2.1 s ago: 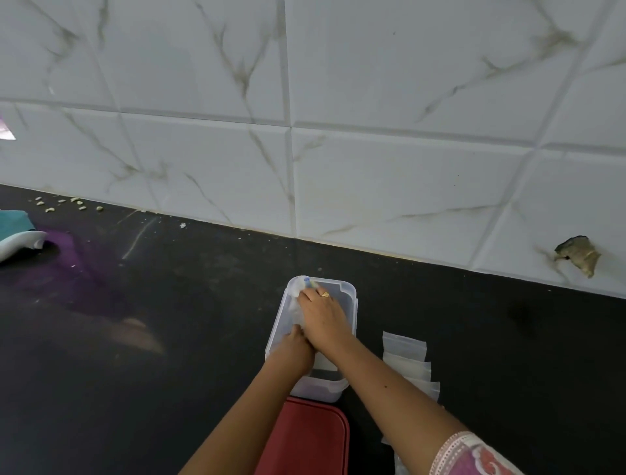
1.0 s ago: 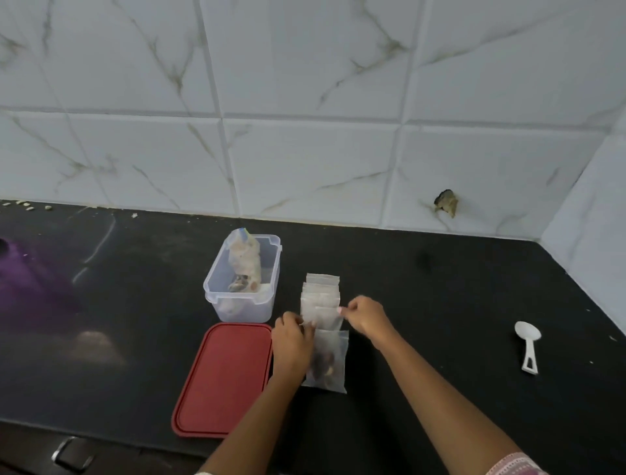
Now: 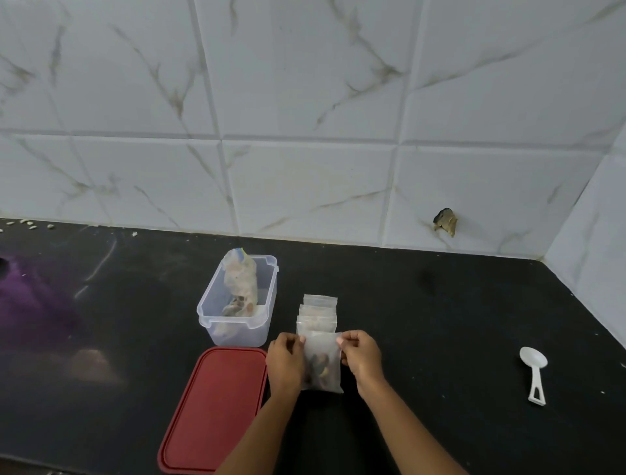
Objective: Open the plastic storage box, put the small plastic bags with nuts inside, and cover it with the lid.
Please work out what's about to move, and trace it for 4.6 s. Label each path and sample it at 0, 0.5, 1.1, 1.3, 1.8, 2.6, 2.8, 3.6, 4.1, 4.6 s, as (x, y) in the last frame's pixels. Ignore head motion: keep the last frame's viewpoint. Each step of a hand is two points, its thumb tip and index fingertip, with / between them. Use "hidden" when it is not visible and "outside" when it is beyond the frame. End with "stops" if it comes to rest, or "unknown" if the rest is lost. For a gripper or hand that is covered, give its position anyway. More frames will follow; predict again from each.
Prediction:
bunch of small clear plastic bags of nuts: (320, 351) (320, 351) (318, 347) (320, 349) (320, 331) (326, 312) (323, 313) (322, 294) (274, 261) (240, 281)
left hand: (300, 335)/(301, 339) (298, 333)/(302, 334) (298, 326)/(301, 325) (299, 327)/(304, 325) (301, 308)/(302, 310) (306, 288)/(308, 289) (306, 287)/(306, 288) (296, 270)/(295, 265) (244, 243)/(243, 243) (217, 256)/(221, 253)
right hand: (341, 338)/(339, 336) (336, 335)/(333, 341) (331, 332)/(328, 336) (336, 331)/(333, 335) (332, 314)/(331, 317) (336, 299)/(332, 298) (331, 299)/(332, 302) (327, 278)/(322, 274) (272, 236)/(269, 230) (250, 254)/(246, 249)

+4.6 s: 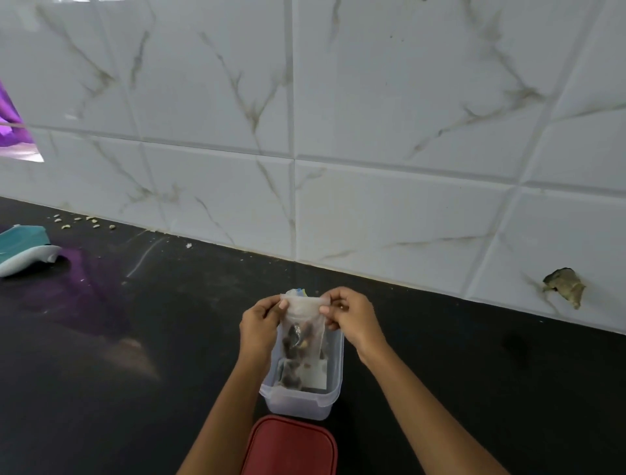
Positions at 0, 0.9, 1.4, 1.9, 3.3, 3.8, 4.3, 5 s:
bunch of small clear plastic bags of nuts: (302, 331) (317, 364) (322, 363) (320, 368) hidden hidden hidden hidden
red plastic lid: (291, 451) (291, 451) (291, 451) (291, 451) (310, 363) (314, 342) (313, 342) (315, 353)
left hand: (283, 303)/(288, 299) (315, 363)/(315, 332) (319, 362)/(317, 323) (304, 372)/(311, 343) (268, 341)/(264, 332) (278, 328)/(274, 311) (276, 326)/(281, 328) (300, 298)/(285, 302)
right hand: (323, 307)/(320, 301) (333, 338)/(333, 340) (336, 343)/(327, 328) (343, 405)/(330, 403) (355, 377)/(339, 379) (357, 340)/(348, 347) (348, 340)/(345, 339) (350, 320)/(354, 335)

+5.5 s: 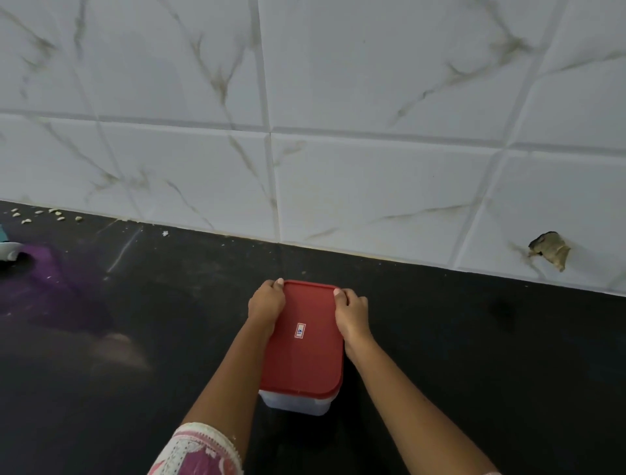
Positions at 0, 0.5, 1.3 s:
right hand: (340, 288)/(334, 293) (331, 290)/(324, 298) (336, 304)/(332, 306)

